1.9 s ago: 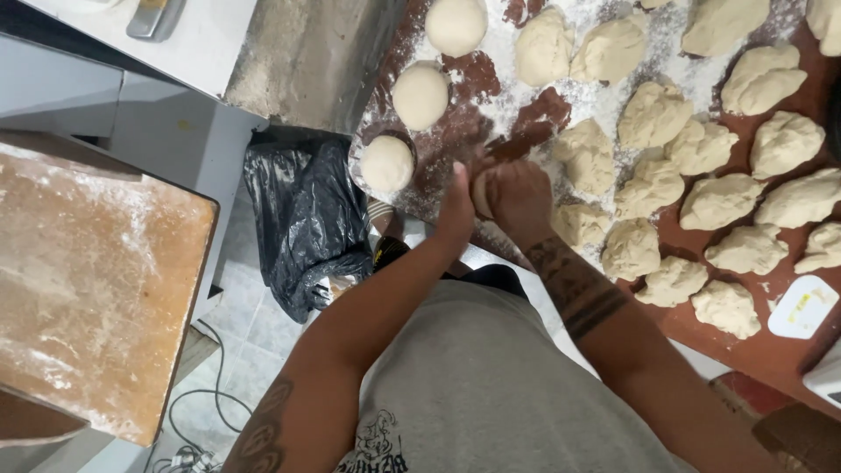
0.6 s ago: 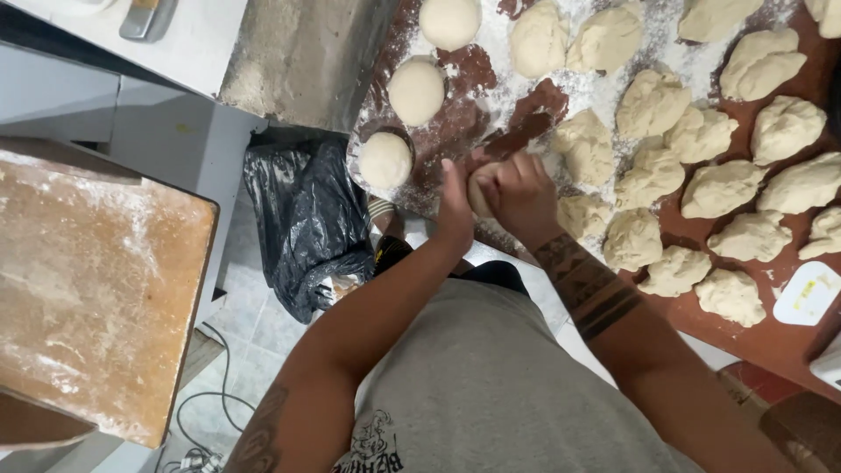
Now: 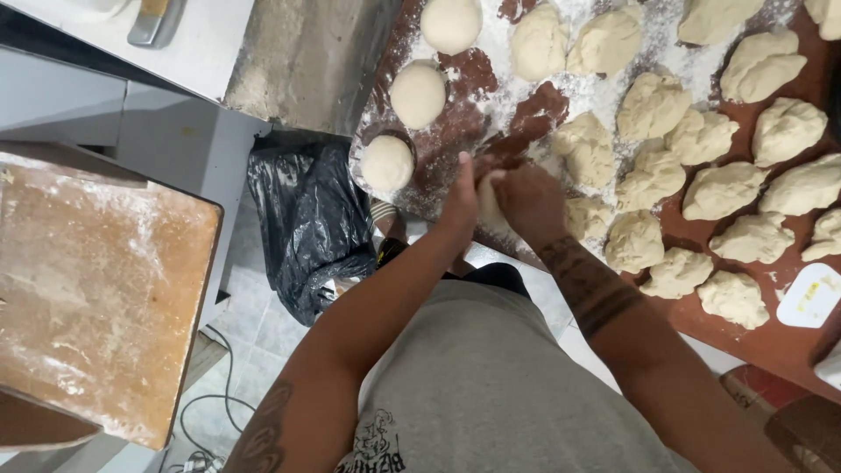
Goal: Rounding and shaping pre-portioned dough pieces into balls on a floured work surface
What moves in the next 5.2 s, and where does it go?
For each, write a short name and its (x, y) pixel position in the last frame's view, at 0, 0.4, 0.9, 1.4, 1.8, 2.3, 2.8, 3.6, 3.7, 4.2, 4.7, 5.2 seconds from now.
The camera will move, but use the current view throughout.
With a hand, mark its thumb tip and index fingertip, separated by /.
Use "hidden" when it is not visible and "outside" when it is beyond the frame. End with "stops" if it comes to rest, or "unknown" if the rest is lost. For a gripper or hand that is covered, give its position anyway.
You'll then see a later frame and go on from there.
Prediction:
dough piece: (494, 197) (484, 188) (476, 125) stops
dough piece: (537, 43) (537, 43) (537, 43) (537, 43) (539, 27) (487, 185) (513, 191) (514, 187) (506, 192) (513, 201) (496, 195) (492, 201)
left hand: (459, 152)/(495, 154) (471, 154)/(477, 155) (423, 181)/(423, 174) (387, 208)/(397, 210) (379, 220)/(387, 218) (478, 159)/(474, 152) (510, 163)/(501, 169) (479, 182)/(472, 199) (492, 184)/(478, 178) (510, 165)/(507, 164) (504, 158)/(496, 157) (495, 155)/(499, 164)
right hand: (493, 183)/(513, 194) (496, 171)/(490, 167) (478, 118)/(499, 105) (491, 78)/(501, 39) (528, 38)/(537, 6) (511, 168)/(493, 176) (538, 165)/(516, 172) (492, 199)/(508, 198) (496, 187)/(507, 188) (533, 168)/(530, 171) (531, 148)/(504, 155) (528, 168)/(531, 155)

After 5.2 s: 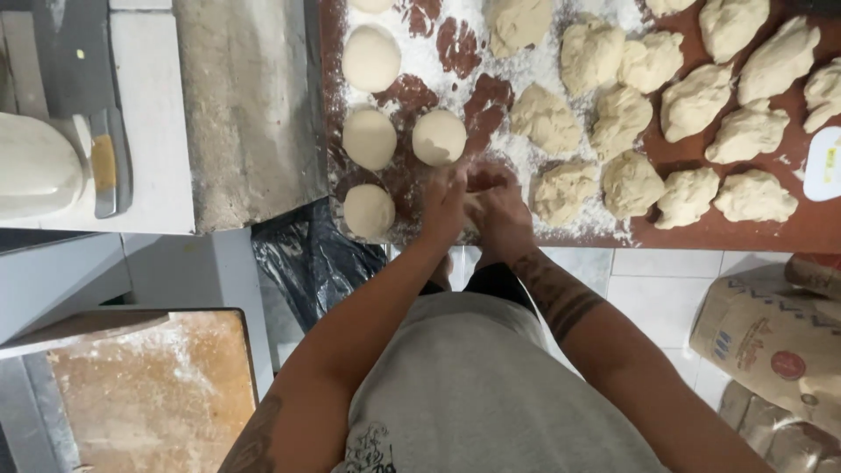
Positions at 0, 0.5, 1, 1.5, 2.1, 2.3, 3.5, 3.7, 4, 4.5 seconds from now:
dough piece: (476, 208) (486, 184) (473, 177) (460, 213) (459, 206) (463, 204) (466, 205) (476, 199) (466, 204) (474, 197)
left hand: (458, 170)/(467, 174) (481, 163)/(477, 154) (456, 172)/(465, 169) (432, 172)/(455, 184) (428, 171)/(452, 168) (440, 173)/(470, 166) (446, 169)/(457, 170) (455, 171)/(477, 163) (448, 170)/(459, 173) (455, 163)/(476, 174)
right hand: (492, 172)/(491, 156) (492, 169)/(486, 158) (518, 150)/(506, 144) (450, 184)/(451, 190) (451, 198)/(462, 190) (445, 194)/(467, 187) (459, 195)/(475, 198) (474, 184)/(488, 184) (463, 193)/(474, 193) (457, 198)/(477, 196)

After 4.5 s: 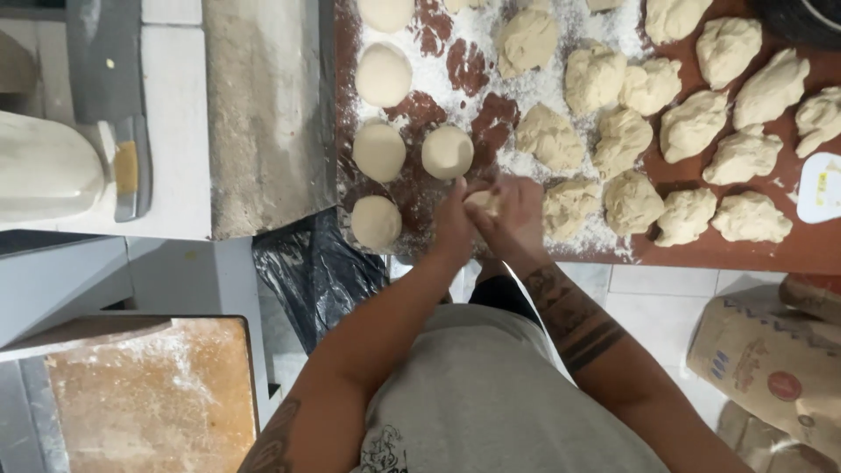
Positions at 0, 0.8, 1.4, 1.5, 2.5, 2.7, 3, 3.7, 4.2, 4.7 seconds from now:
dough piece: (484, 206) (469, 207) (487, 211) (487, 212) (487, 222) (468, 224) (455, 221) (456, 220) (467, 86) (451, 74)
left hand: (465, 172)/(485, 184) (447, 183)/(459, 176) (464, 181)/(492, 178) (472, 185)/(491, 181) (445, 197)/(461, 184) (453, 196)/(457, 197) (458, 204)/(438, 197) (458, 203)/(438, 195) (390, 241)/(378, 229) (405, 388)/(395, 387)
right hand: (466, 206)/(486, 205) (456, 209)/(467, 210) (473, 196)/(493, 197) (487, 194)/(507, 199) (485, 199)/(501, 206) (479, 197)/(479, 198) (501, 222)/(499, 224) (463, 226)/(471, 218) (462, 84)/(477, 85) (447, 31)/(484, 47)

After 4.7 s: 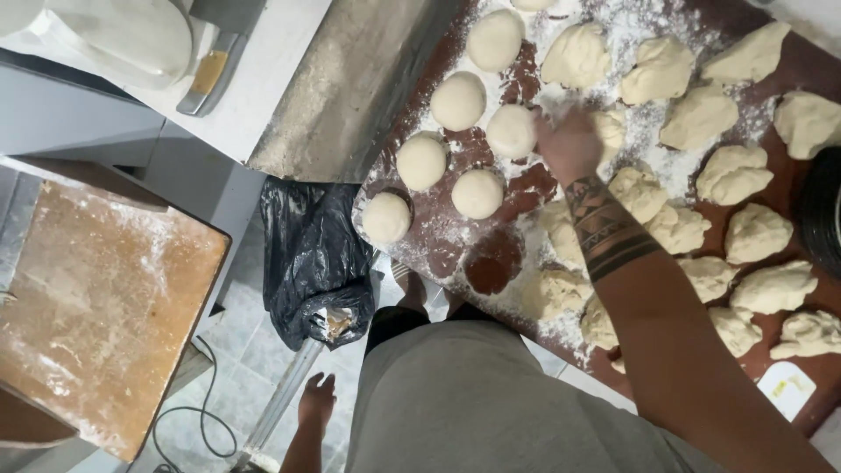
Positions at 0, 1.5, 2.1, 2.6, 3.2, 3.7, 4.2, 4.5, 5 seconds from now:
dough piece: (576, 56) (490, 247) (483, 249) (487, 267) (484, 271) (512, 275) (484, 251) (487, 269) (506, 262)
left hand: (333, 377)/(325, 371) (495, 240)/(483, 234) (502, 243)/(480, 230) (506, 242)/(503, 256) (476, 254)/(473, 243) (504, 261)/(512, 245) (489, 223)/(487, 234) (503, 235)/(486, 260) (494, 232)/(504, 256)
right hand: (531, 106)/(554, 135) (500, 268)/(511, 259) (524, 268)/(525, 250) (506, 282)/(516, 260) (487, 264)/(497, 267) (522, 272)/(532, 253) (528, 259)/(514, 236) (493, 255)/(504, 264) (509, 259)/(519, 249)

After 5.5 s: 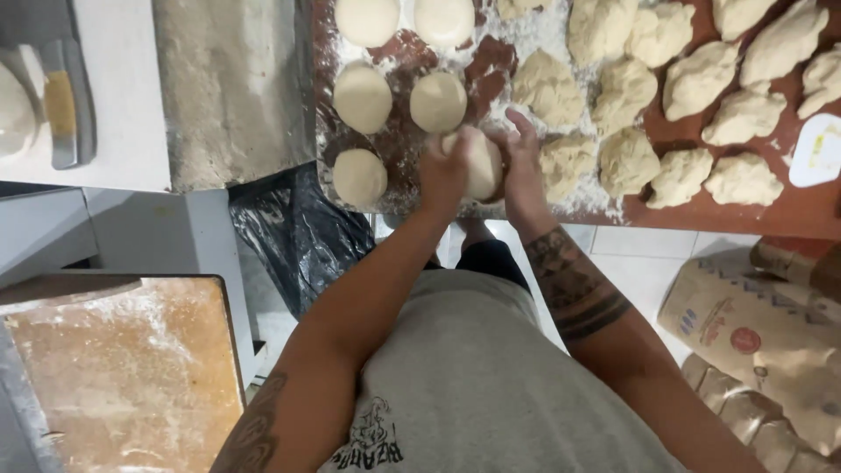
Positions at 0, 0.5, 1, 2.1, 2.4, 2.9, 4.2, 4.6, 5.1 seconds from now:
dough piece: (476, 163) (479, 179) (477, 188) (474, 188) (473, 191) (464, 177) (448, 177) (448, 186) (437, 182)
left hand: (474, 138)/(466, 140) (471, 154)/(455, 149) (468, 135)/(467, 163) (442, 146)/(483, 138) (449, 148)/(479, 139) (445, 144)/(470, 149) (427, 142)/(446, 144) (433, 151)/(447, 148) (399, 146)/(439, 144)
right hand: (491, 137)/(490, 110) (468, 155)/(476, 152) (469, 174)/(481, 182) (465, 174)/(484, 171) (460, 182)/(475, 169) (448, 184)/(474, 181) (436, 181)/(450, 184) (453, 175)/(465, 177) (434, 181)/(451, 171)

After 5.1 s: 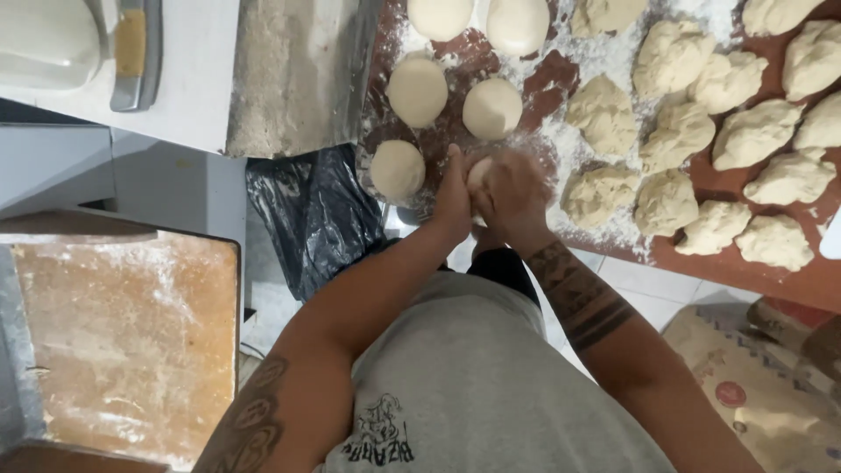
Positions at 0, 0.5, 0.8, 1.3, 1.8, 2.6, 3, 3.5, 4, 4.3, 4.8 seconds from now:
dough piece: (484, 183) (501, 185) (499, 197) (479, 179) (482, 183) (565, 23) outside outside outside stops
left hand: (458, 140)/(495, 144) (480, 160)/(503, 150) (486, 169)/(492, 148) (492, 171)/(476, 152) (487, 167)/(472, 142) (343, 317)/(342, 309) (393, 381)/(389, 373) (398, 389)/(396, 384) (377, 368)/(374, 363) (394, 374)/(391, 368) (386, 348)/(381, 339)
right hand: (478, 180)/(496, 172) (495, 185)/(512, 172) (504, 186)/(515, 190) (493, 174)/(496, 165) (504, 187)/(515, 179) (566, 13)/outside outside outside outside outside outside

